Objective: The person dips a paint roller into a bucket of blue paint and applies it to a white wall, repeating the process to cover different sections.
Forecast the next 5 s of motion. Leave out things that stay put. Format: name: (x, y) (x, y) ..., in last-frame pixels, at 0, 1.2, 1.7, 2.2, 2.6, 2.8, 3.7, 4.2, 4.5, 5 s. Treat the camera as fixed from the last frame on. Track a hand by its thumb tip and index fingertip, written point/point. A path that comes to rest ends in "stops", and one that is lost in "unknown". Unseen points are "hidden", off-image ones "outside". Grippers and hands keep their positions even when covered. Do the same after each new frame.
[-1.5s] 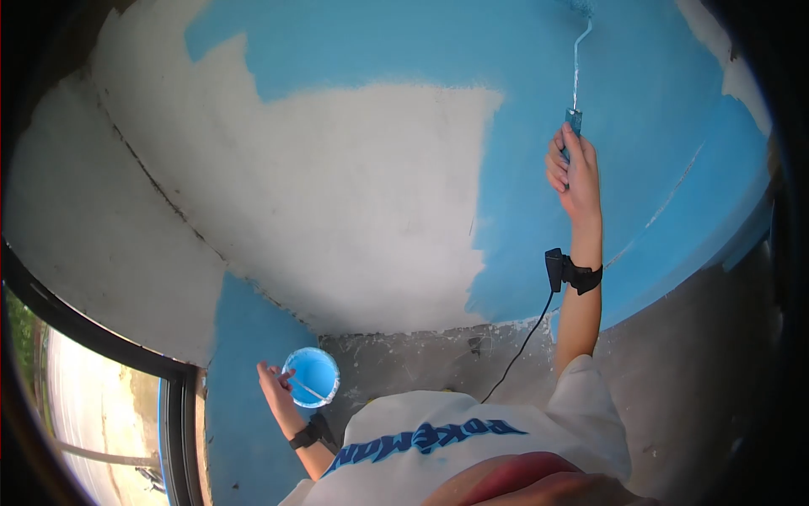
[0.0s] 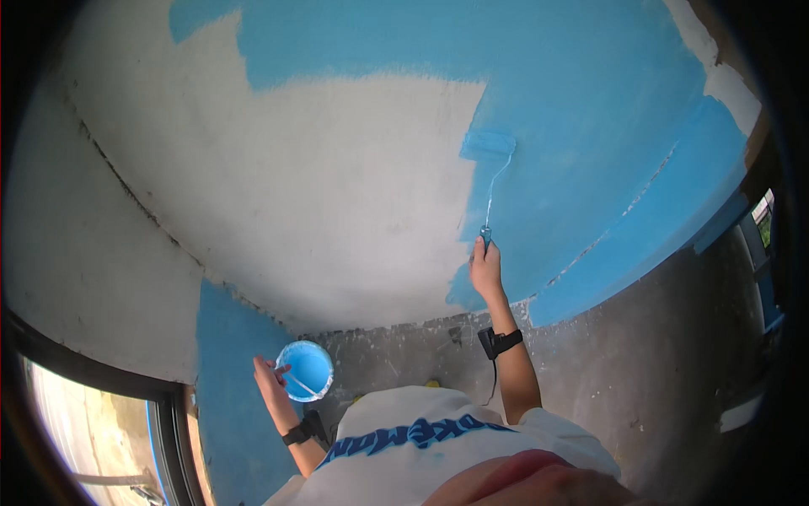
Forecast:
blue paint roller: (492, 190) (468, 216) (499, 126) (459, 194) (448, 222) (455, 167) (421, 218) (435, 113) (431, 47) (419, 162)
small bucket of blue paint: (303, 371) (301, 381) (296, 386) (295, 386) (296, 384) (295, 386) stops
left hand: (258, 356)/(271, 365) (262, 375)/(273, 378) (267, 384)/(273, 382) stops
right hand: (481, 238)/(478, 254) (460, 264)/(456, 271) (485, 175)/(485, 199) (446, 242)/(450, 261) (439, 269)/(443, 286) (444, 225)/(450, 246) (414, 266)/(418, 284) (419, 172)/(426, 197) (411, 106)/(416, 137) (413, 217)/(420, 240)

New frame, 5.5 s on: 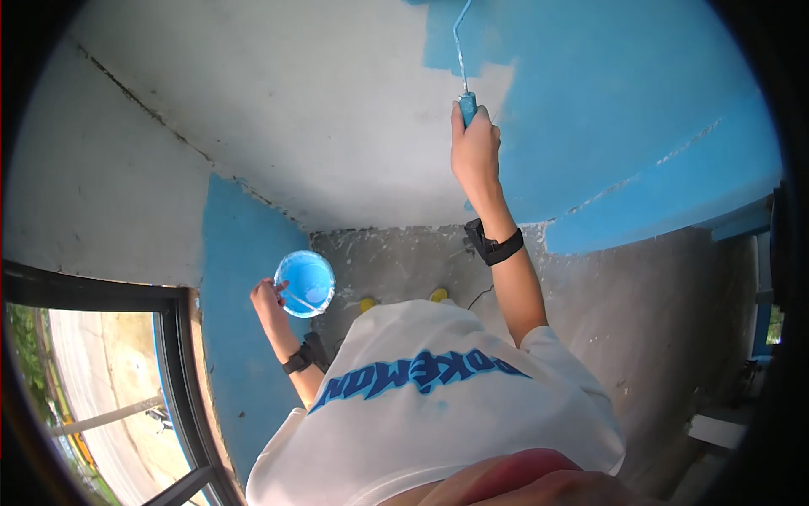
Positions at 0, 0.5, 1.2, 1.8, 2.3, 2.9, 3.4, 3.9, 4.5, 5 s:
blue paint roller: (456, 38) (443, 20) outside (442, 26) (442, 27) (442, 37) (445, 21) (457, 105) outside (505, 42)
small bucket of blue paint: (305, 283) (301, 290) (299, 290) (301, 287) (308, 284) (304, 282) (304, 283) (298, 287) (288, 295) (294, 297)
right hand: (460, 107)/(468, 128) (441, 86)/(447, 115) (430, 1)/(443, 32) (437, 91)/(442, 114) (437, 96)/(443, 119) (435, 89)/(440, 117) (438, 67)/(444, 96) (444, 153)/(449, 175) (528, 5)/(529, 40) (484, 95)/(488, 121)

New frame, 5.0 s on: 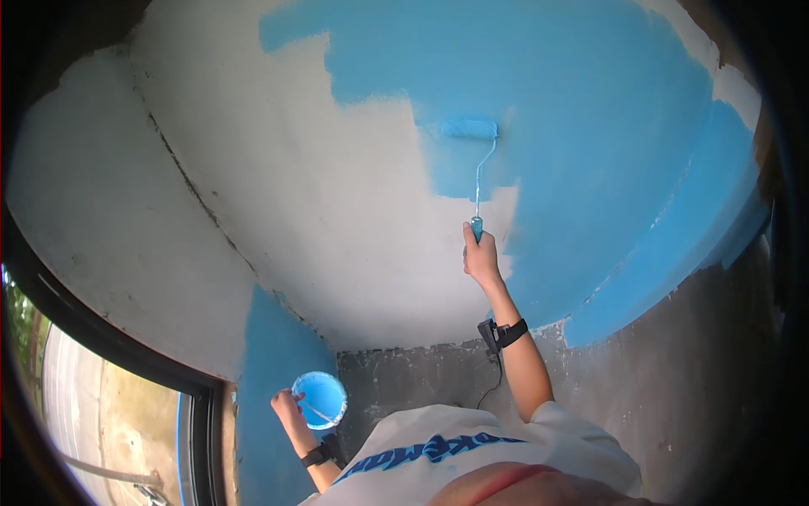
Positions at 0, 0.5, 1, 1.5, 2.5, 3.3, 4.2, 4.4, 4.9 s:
blue paint roller: (479, 175) (491, 98) (481, 76) (470, 155) (479, 85) (476, 113) (476, 231) (534, 184) (536, 196)
left hand: (287, 393)/(293, 389) (291, 385)/(298, 380) (292, 384)/(299, 381) (293, 384)/(300, 382) stops
right hand: (468, 225)/(474, 246) (490, 161)/(504, 189) (479, 140)/(496, 169) (466, 213)/(475, 236) (471, 149)/(482, 172) (471, 180)/(466, 177) (484, 281)/(474, 294) (537, 247)/(518, 260) (531, 247)/(518, 263)

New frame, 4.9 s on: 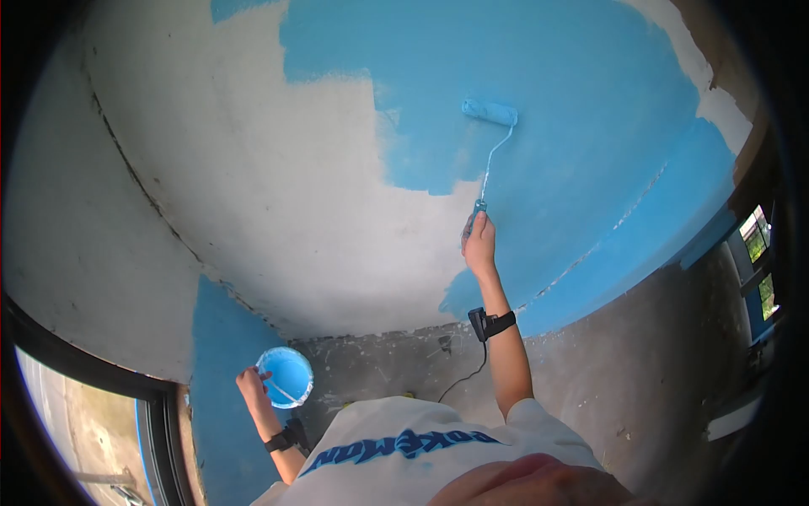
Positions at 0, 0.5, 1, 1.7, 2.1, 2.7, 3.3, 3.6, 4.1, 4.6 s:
blue paint roller: (489, 161) (457, 221) (501, 124) (412, 220) (388, 170) (388, 96) (399, 227) (504, 169) (454, 227) (523, 188)
small bucket of blue paint: (283, 377) (286, 376) (285, 374) (287, 379) (278, 379) (264, 365) (271, 369) (267, 359) (269, 370) (270, 368)
left hand: (253, 368)/(260, 367) (255, 366)/(262, 366) (250, 368)/(258, 366) (252, 374)/(259, 372) (247, 368)/(255, 368) (236, 359)/(242, 357) (241, 355)/(248, 352) (231, 351)/(239, 352) (232, 360)/(241, 360) (236, 359)/(243, 358)
right hand: (486, 209)/(473, 226) (452, 267)/(444, 281) (490, 179)/(478, 192) (415, 272)/(411, 287) (383, 228)/(387, 242) (381, 159)/(382, 177) (404, 277)/(406, 293) (499, 212)/(490, 231) (444, 263)/(436, 279) (514, 206)/(500, 216)

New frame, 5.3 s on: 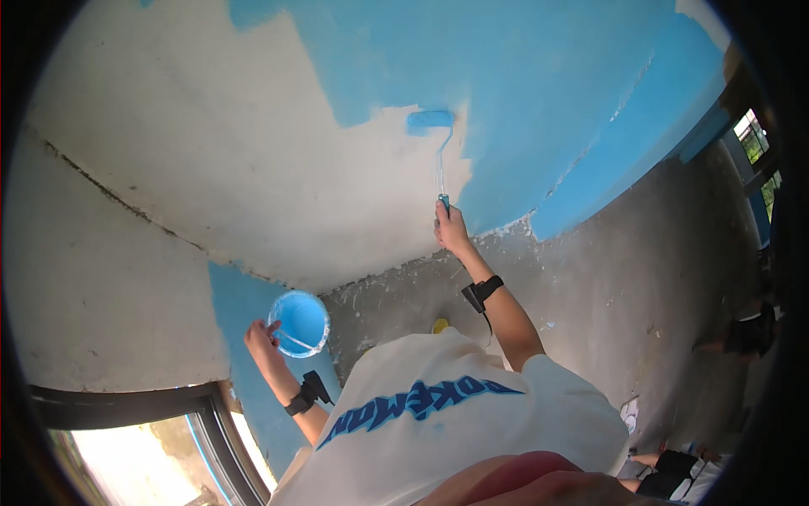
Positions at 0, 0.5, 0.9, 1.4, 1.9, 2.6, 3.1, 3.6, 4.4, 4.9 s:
blue paint roller: (440, 158) (452, 11) (429, 138) (435, 196) (381, 299) (376, 304) (375, 305) (391, 291) (396, 283) (399, 277)
small bucket of blue paint: (298, 324) (296, 329) (301, 317) (319, 287) (340, 305) (348, 312) (346, 309) (339, 299) (345, 297) (343, 293)
left hand: (259, 322)/(266, 322) (260, 325)/(268, 323) (264, 309)/(273, 311) (280, 276)/(286, 282) (311, 283)/(318, 286) (332, 285)/(340, 290) (327, 283)/(338, 285) (317, 275)/(329, 276) (323, 264)/(333, 269) (321, 257)/(330, 262)
right hand: (440, 201)/(442, 217) (452, 55)/(457, 81) (432, 184)/(437, 200) (455, 242)/(464, 261) (426, 324)/(449, 335) (394, 304)/(422, 317) (393, 307)/(421, 317) (436, 330)/(446, 325) (433, 322)/(443, 318) (435, 317)/(444, 316)

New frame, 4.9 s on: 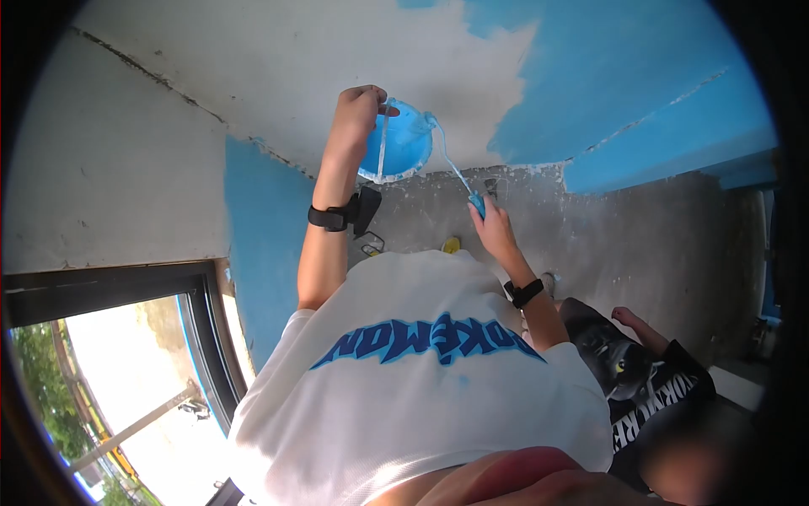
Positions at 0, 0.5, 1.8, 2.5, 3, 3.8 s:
blue paint roller: (445, 154) (499, 93) (572, 89) (486, 133) (534, 91) (504, 104)
small bucket of blue paint: (393, 140) (391, 139) (335, 229) (331, 227) (319, 228) (309, 248)
left hand: (377, 96)/(388, 102) (366, 104)/(378, 107) (290, 217)/(299, 221) (292, 220)/(299, 226) (279, 220)/(287, 227) (273, 238)/(281, 246)
right hand: (475, 206)/(484, 208) (518, 149)/(521, 165) (554, 128)/(543, 143) (479, 168)/(478, 181) (516, 120)/(506, 136) (484, 147)/(479, 162)

